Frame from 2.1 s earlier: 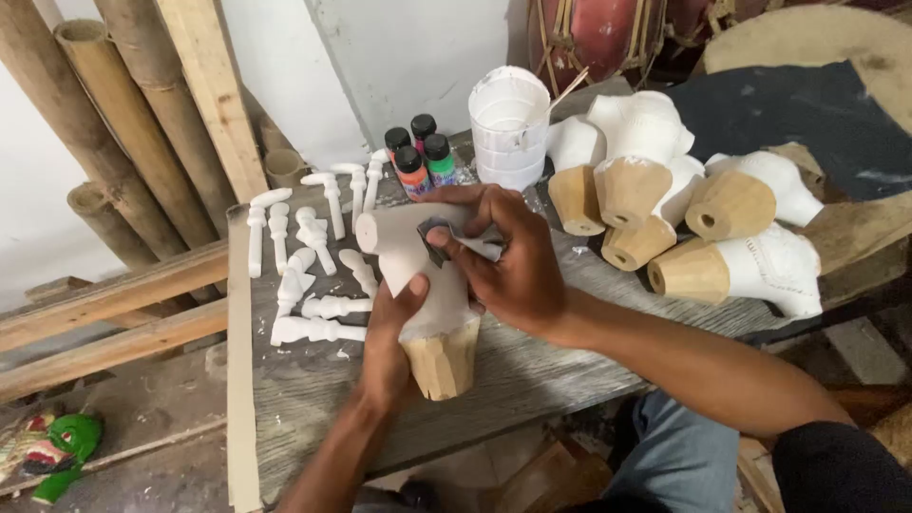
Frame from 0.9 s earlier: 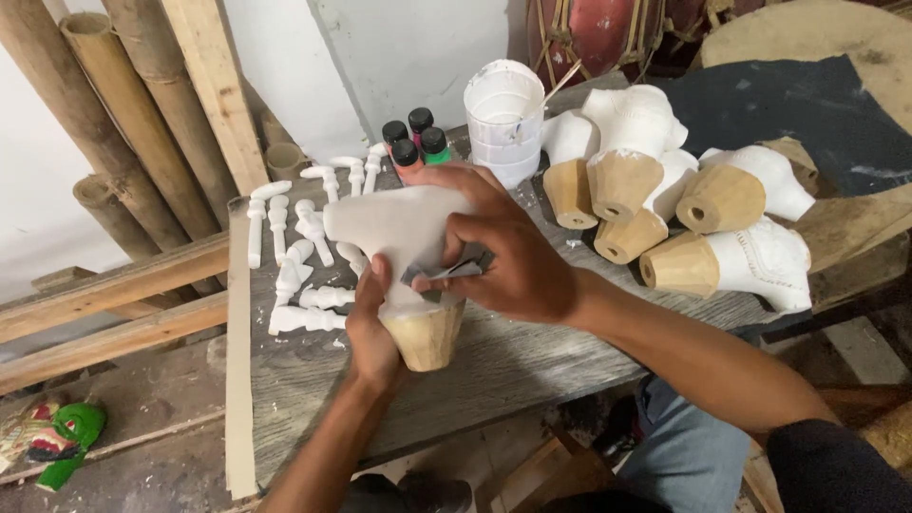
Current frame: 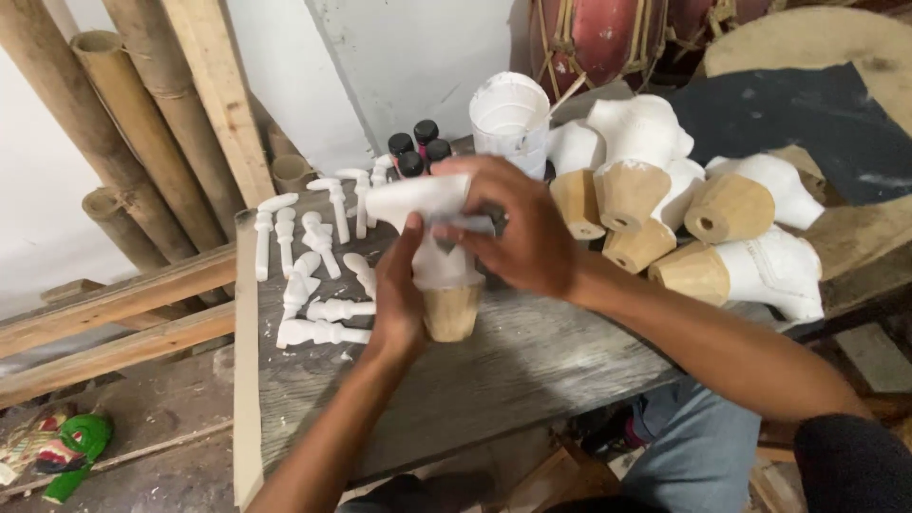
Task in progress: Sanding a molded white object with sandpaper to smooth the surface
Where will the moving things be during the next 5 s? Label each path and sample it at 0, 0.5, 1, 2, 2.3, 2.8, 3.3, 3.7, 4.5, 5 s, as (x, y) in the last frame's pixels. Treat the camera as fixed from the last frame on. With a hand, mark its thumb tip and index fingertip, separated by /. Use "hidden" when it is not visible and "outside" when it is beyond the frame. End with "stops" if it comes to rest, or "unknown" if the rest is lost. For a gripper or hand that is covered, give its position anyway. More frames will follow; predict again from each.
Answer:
white-coated wooden puppet torso: (436, 249) (431, 260) (424, 265) (411, 263) (424, 261) (429, 274) (418, 270) stops
small folded gray sandpaper: (459, 229) (461, 236) (457, 243) (433, 273) (457, 226) (461, 253) (446, 275) (445, 275) (459, 256) (445, 280)
left hand: (415, 216)/(452, 232) (400, 219)/(433, 222) (405, 235)/(424, 252) (377, 232)/(409, 231) (386, 229)/(418, 239) (386, 219)/(440, 234) (375, 218)/(433, 237) (378, 224)/(432, 247) (393, 232)/(423, 251) (377, 225)/(417, 244)
right hand: (429, 230)/(472, 219) (426, 226)/(466, 226) (423, 234)/(463, 234) (400, 278)/(444, 255) (428, 221)/(469, 221) (425, 257)/(469, 246) (409, 285)/(447, 262) (418, 277)/(453, 258) (432, 253)/(474, 251) (419, 271)/(459, 267)

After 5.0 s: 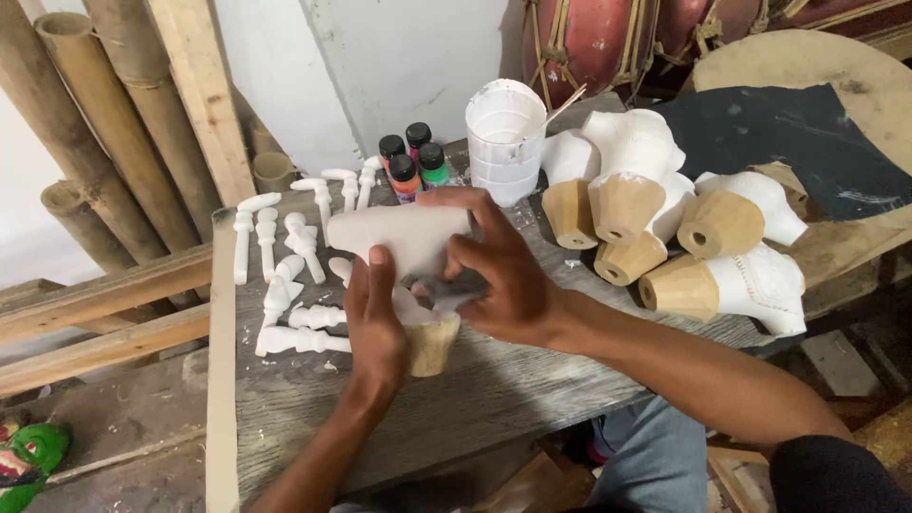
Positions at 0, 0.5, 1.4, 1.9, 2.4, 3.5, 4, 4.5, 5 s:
white-coated wooden puppet torso: (413, 278) (430, 286) (424, 284) (426, 281) (430, 285) (436, 278) (427, 277) stops
small folded gray sandpaper: (445, 291) (471, 265) (457, 267) (461, 268) (456, 254) (478, 240) (473, 252) stops
left hand: (376, 232)/(415, 252) (398, 243)/(428, 261) (390, 239)/(425, 235) (378, 235)/(424, 245) (404, 247)/(431, 247) (441, 271)/(415, 246) (476, 292)/(433, 260) (491, 285)/(452, 266) (478, 283)/(445, 258)
right hand: (417, 281)/(460, 278) (443, 245)/(487, 264) (425, 266)/(474, 265) (430, 260)/(474, 260) (429, 245)/(480, 256) (454, 223)/(498, 245) (453, 243)/(487, 255) (473, 237)/(500, 249) (460, 244)/(472, 236)

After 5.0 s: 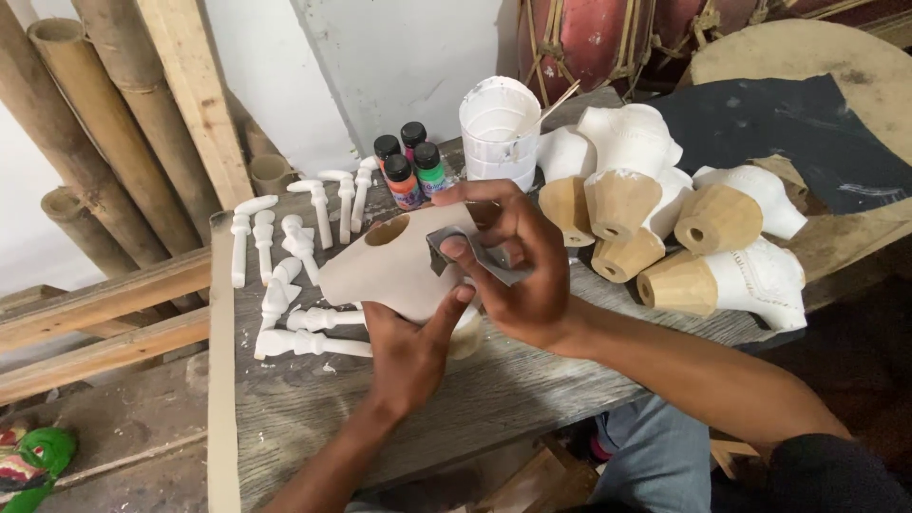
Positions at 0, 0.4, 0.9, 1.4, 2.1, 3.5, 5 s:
white-coated wooden puppet torso: (415, 271) (423, 275) (428, 294) (425, 296) (421, 291) (417, 287) (432, 304)
small folded gray sandpaper: (462, 251) (456, 242) (454, 261) (449, 263) (444, 286) (432, 300) (472, 273)
left hand: (470, 281)/(437, 258) (435, 262)/(409, 242) (383, 258)/(420, 251) (367, 247)/(429, 234) (384, 243)/(433, 247) (382, 250)/(423, 260) (394, 247)/(459, 260)
right hand: (448, 244)/(460, 234) (430, 240)/(466, 242) (428, 260)/(472, 258) (417, 254)/(462, 258) (407, 280)/(449, 272) (396, 303)/(437, 285) (430, 257)/(476, 266)

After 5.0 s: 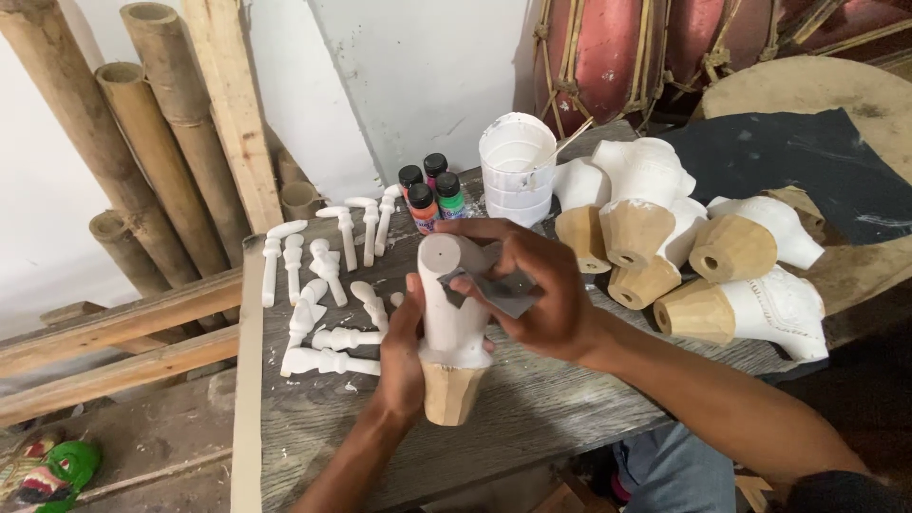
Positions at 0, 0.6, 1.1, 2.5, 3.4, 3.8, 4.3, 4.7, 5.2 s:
white-coated wooden puppet torso: (452, 323) (456, 325) (436, 313) (441, 323) (468, 341) (466, 326) (430, 293) (431, 297) (424, 298)
small folded gray sandpaper: (490, 294) (485, 286) (469, 320) (479, 283) (498, 292) (498, 276) (463, 319) (454, 298) (456, 307)
left hand: (417, 269)/(478, 282) (416, 272)/(483, 303) (396, 272)/(453, 279) (392, 281)/(463, 277) (446, 283)/(506, 320) (449, 286)/(486, 296) (407, 283)/(432, 270) (400, 290)/(422, 255) (389, 289)/(428, 267)
right hand: (452, 278)/(494, 287) (447, 272)/(490, 281) (428, 317)/(448, 292) (466, 293)/(488, 283) (469, 292)/(515, 274) (471, 265)/(505, 264) (433, 323)/(475, 307) (440, 287)/(480, 289) (440, 301)/(478, 295)

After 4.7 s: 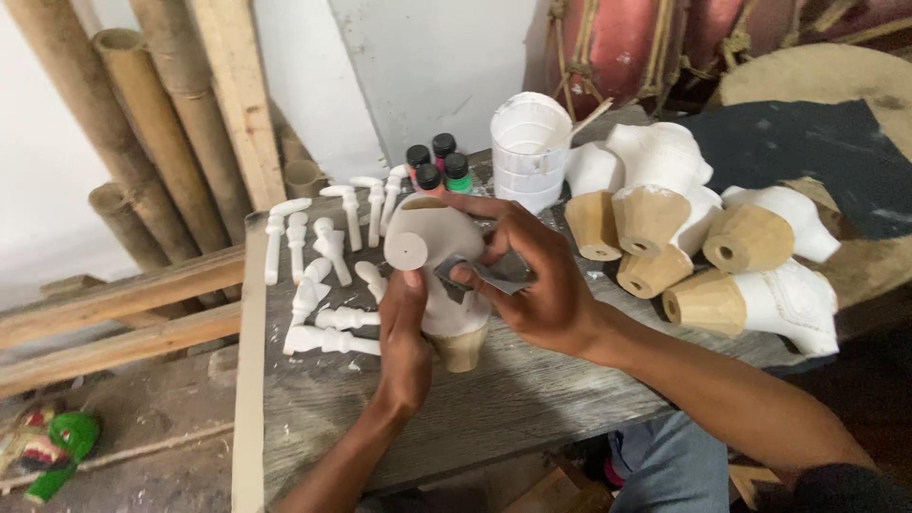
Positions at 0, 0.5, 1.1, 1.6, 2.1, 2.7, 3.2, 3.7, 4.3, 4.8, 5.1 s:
white-coated wooden puppet torso: (443, 278) (435, 279) (440, 280) (436, 277) (425, 277) (433, 278) (441, 279) (447, 278) (454, 273) (442, 255) (450, 263)
small folded gray sandpaper: (470, 279) (472, 288) (482, 274) (481, 296) (475, 304) (474, 307) (480, 296) (483, 282) (511, 273) (515, 262) (502, 261)
left hand: (412, 270)/(434, 235) (400, 268)/(439, 248) (403, 264)/(441, 239) (396, 267)/(435, 242) (380, 257)/(427, 242) (393, 263)/(430, 246) (410, 277)/(431, 238) (414, 273)/(438, 238) (510, 304)/(476, 250) (471, 290)/(443, 277) (449, 279)/(457, 252)
right hand: (457, 267)/(498, 270) (456, 281)/(495, 277) (462, 265)/(503, 269) (450, 293)/(478, 279) (441, 307)/(482, 291) (439, 300)/(487, 288) (452, 285)/(494, 287) (464, 269)/(511, 278) (487, 251)/(530, 264) (498, 246)/(525, 261) (487, 251)/(517, 256)

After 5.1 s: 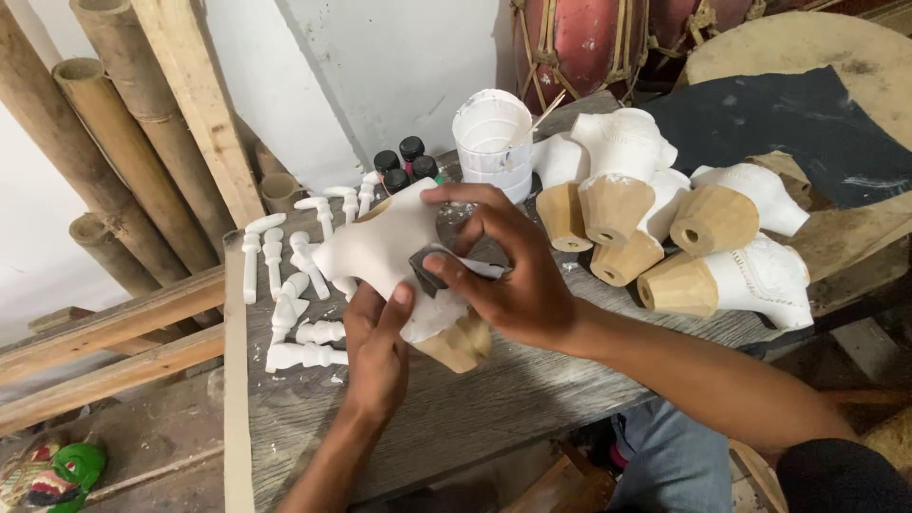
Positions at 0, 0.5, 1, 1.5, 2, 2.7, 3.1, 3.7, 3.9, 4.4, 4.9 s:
small folded gray sandpaper: (449, 268) (445, 295) (456, 289) (462, 286) (458, 304) (469, 297) (459, 315) (460, 309) (456, 314) (462, 296) (458, 311)
left hand: (408, 288)/(419, 258) (401, 294)/(402, 250) (455, 314)/(409, 251) (459, 305)/(441, 276) (456, 306)/(437, 261) (458, 321)/(446, 311) (453, 290)/(444, 280) (445, 284)/(443, 271) (452, 290)/(450, 272) (458, 301)/(439, 282) (443, 297)/(437, 282)
right hand: (432, 259)/(465, 261) (423, 281)/(458, 276) (437, 271)/(466, 277) (433, 283)/(459, 262) (426, 297)/(464, 297) (429, 292)/(416, 221) (425, 307)/(445, 306) (420, 318)/(410, 271) (421, 310)/(402, 232) (433, 286)/(424, 266) (417, 315)/(397, 236)

